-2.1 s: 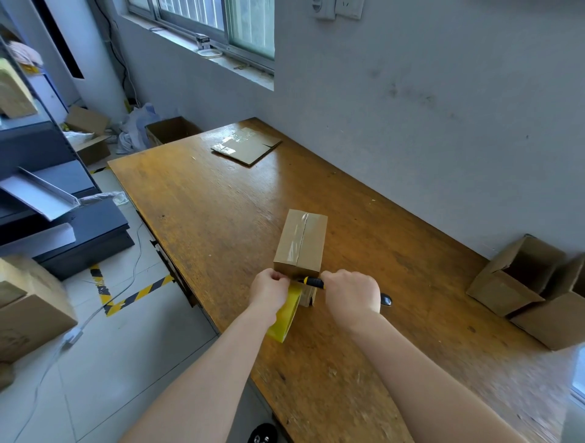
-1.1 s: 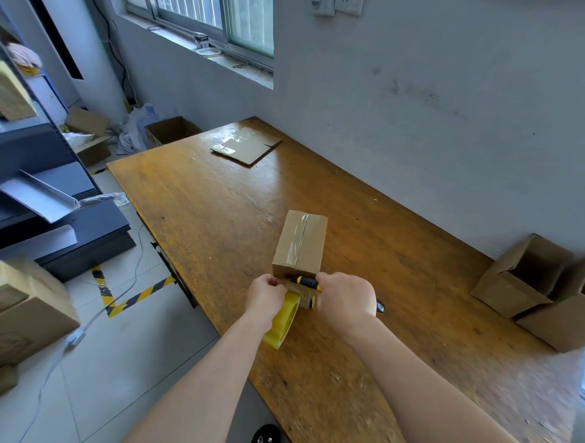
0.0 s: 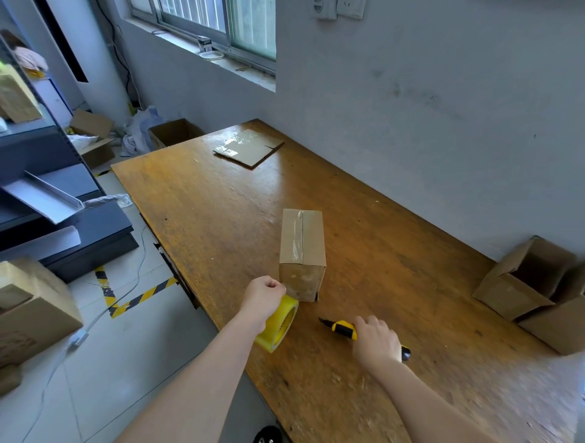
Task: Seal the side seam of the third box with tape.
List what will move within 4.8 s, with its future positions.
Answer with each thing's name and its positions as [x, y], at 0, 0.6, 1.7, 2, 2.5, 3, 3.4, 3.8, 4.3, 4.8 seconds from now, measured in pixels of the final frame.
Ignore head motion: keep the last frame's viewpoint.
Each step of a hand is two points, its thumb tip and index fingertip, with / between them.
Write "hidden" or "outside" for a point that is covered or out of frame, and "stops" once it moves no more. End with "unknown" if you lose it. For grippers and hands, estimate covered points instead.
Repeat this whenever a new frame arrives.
yellow tape roll: [278, 322] [274, 317] [275, 299] [275, 278] [294, 259] [296, 229] [319, 231] [344, 237] [339, 244] [338, 246]
left hand: [281, 285]/[283, 293] [279, 279]/[280, 286] [284, 263]/[281, 267] [282, 240]/[281, 246] [282, 228]/[286, 221] [272, 210]/[273, 218] [272, 211]/[272, 221] [267, 234]/[270, 240] [271, 257]/[274, 260] [275, 263]/[278, 266]
right hand: [354, 338]/[354, 324] [305, 277]/[310, 234] [308, 278]/[309, 234] [288, 247]/[289, 251] [294, 222]/[293, 227] [291, 227]/[303, 224] [297, 218]/[317, 224] [318, 211]/[336, 220] [310, 221]/[327, 223] [307, 225]/[323, 221]

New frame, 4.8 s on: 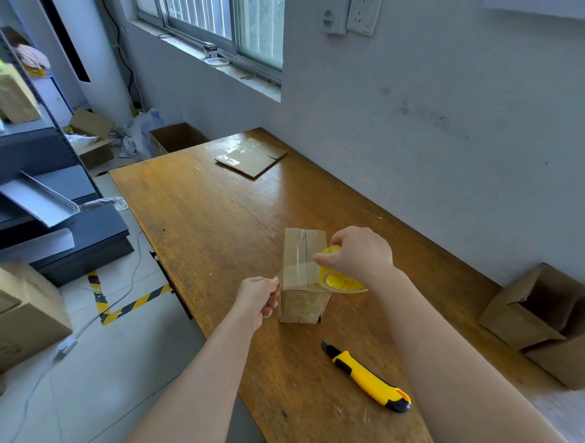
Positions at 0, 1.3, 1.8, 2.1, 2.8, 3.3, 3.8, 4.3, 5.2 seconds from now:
small taped cardboard box: [304, 274] [311, 274] [319, 277] [324, 276] [324, 267] [325, 267] [329, 267] [322, 262] [317, 261]
yellow tape roll: [344, 270] [355, 280] [371, 294] [374, 293] [343, 312] [340, 321] [331, 318] [317, 322] [317, 316]
left hand: [277, 284]/[280, 288] [284, 261]/[291, 265] [295, 270]/[293, 264] [301, 268]/[298, 260] [329, 289]/[296, 247] [331, 293]/[299, 243] [323, 286]/[303, 237] [308, 264]/[293, 242] [310, 297]/[311, 291]
right hand: [313, 248]/[329, 244] [329, 249]/[352, 266] [347, 267]/[362, 273] [351, 270]/[366, 282] [343, 295]/[339, 301] [331, 291]/[335, 304] [318, 299]/[320, 297] [305, 308]/[306, 307] [340, 375]/[355, 352]

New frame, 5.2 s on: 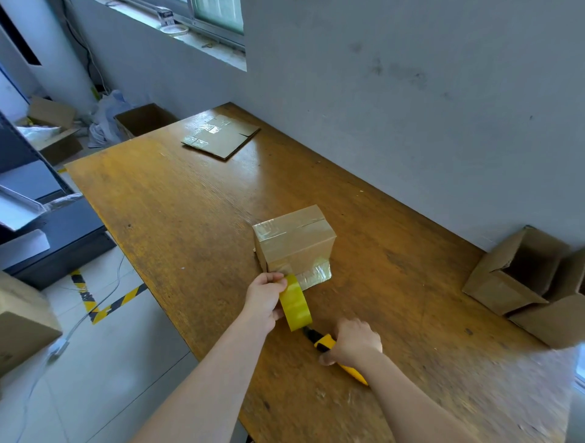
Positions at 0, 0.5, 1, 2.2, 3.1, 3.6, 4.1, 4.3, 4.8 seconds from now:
small taped cardboard box: [294, 245] [294, 245] [294, 245] [294, 245] [270, 225] [272, 232] [265, 229] [268, 233] [251, 242]
yellow tape roll: [294, 303] [288, 305] [268, 308] [266, 323] [236, 303] [230, 298] [229, 287] [230, 286] [217, 276]
yellow and black utility knife: [343, 358] [328, 294] [314, 274] [333, 289] [317, 317] stops
left hand: [286, 284]/[286, 278] [281, 280]/[285, 278] [266, 275]/[269, 277] [271, 290]/[271, 291] [241, 271]/[242, 273] [236, 268]/[236, 269] [233, 257]/[233, 258] [234, 255]/[235, 256] [216, 245]/[217, 246]
right hand: [322, 360]/[338, 334] [312, 285]/[311, 276] [280, 267]/[289, 265] [321, 289]/[321, 295] [256, 240]/[250, 211] [266, 257]/[257, 233] [240, 241]/[239, 207] [269, 242]/[261, 194] [230, 259]/[273, 215]

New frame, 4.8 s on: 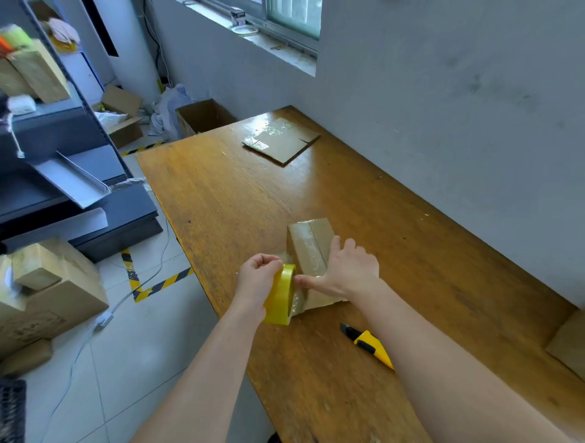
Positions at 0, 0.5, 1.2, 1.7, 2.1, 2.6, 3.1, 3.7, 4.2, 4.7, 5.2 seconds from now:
small taped cardboard box: [314, 260] [307, 288] [307, 288] [307, 288] [307, 288] [307, 288] [307, 288] [303, 287] [308, 280] [317, 280] [318, 280]
yellow tape roll: [281, 294] [271, 290] [297, 280] [327, 274] [339, 281] [316, 289] [308, 292] [305, 295] [322, 292] [375, 303] [378, 309]
left hand: [283, 260]/[284, 262] [274, 247]/[278, 255] [285, 229]/[288, 228] [284, 244]/[283, 251] [277, 270]/[278, 279] [278, 294]/[277, 297] [276, 298]/[278, 303] [273, 284]/[282, 293] [278, 274]/[284, 269] [285, 273]/[291, 267] [287, 272]/[293, 268]
right hand: [295, 277]/[340, 234] [280, 248]/[280, 247] [298, 231]/[295, 224] [303, 254]/[327, 264] [306, 263]/[334, 261] [287, 273]/[313, 272] [280, 277]/[304, 275] [281, 274]/[306, 284] [295, 265]/[324, 284] [346, 276]/[364, 281] [348, 280]/[365, 288]

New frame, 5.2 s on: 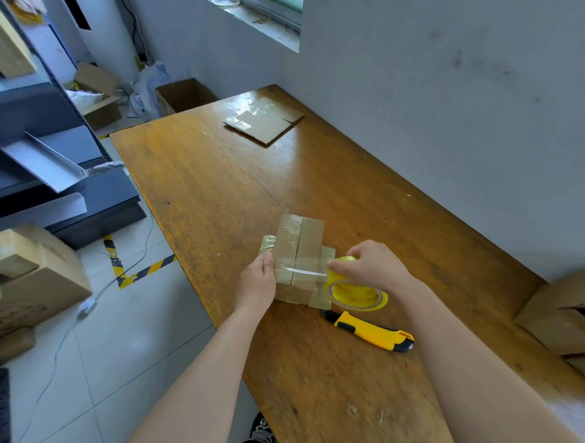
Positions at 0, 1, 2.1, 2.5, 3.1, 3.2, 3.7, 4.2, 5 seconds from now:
small taped cardboard box: [298, 258] [302, 247] [306, 246] [312, 249] [309, 242] stops
yellow tape roll: [356, 285] [319, 297] [311, 302] [320, 315] [312, 306] [311, 307] [313, 304] [305, 305] [301, 306]
yellow and black utility knife: [370, 332] [370, 332] [370, 332] [370, 332] [370, 332] [370, 332] [374, 328] [340, 291] [343, 268]
left hand: [266, 251]/[274, 247] [277, 238]/[265, 228] [300, 271]/[271, 219] [299, 269]/[279, 217] [296, 272]/[291, 280] [297, 275]/[295, 281] [305, 283]/[301, 277] [296, 278]/[297, 275] [297, 276]/[295, 276]
right hand: [326, 257]/[344, 266] [317, 273]/[325, 287] [290, 307]/[295, 303] [292, 300]/[301, 308] [295, 307]/[296, 298] [309, 304]/[301, 298] [354, 322]/[356, 305] [321, 282]/[317, 270] [320, 263]/[328, 271]

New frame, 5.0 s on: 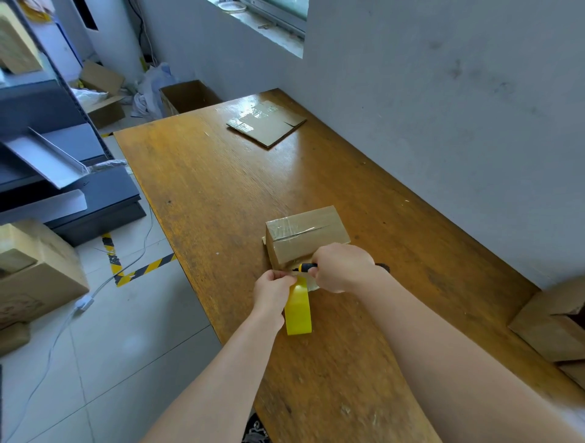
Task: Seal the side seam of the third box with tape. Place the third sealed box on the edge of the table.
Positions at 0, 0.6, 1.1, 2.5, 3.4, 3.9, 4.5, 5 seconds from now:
small taped cardboard box: [306, 241] [306, 241] [305, 245] [305, 249] [304, 247] [304, 248] [303, 244] [292, 216]
yellow tape roll: [298, 306] [288, 311] [289, 311] [287, 323] [279, 321] [299, 327] [286, 329] [286, 329]
yellow and black utility knife: [340, 269] [331, 315] stops
left hand: [295, 276]/[292, 276] [292, 279]/[292, 280] [291, 276]/[292, 278] [291, 286]/[291, 291] [288, 293]/[278, 295] [311, 328]/[307, 310] [302, 281]/[291, 271] [287, 229]/[265, 182]
right hand: [318, 264]/[325, 272] [318, 292]/[332, 281] [299, 277]/[302, 244] [297, 268]/[300, 239] [276, 261]/[296, 235] [288, 257]/[297, 234] [296, 264]/[306, 224] [298, 236]/[314, 219]

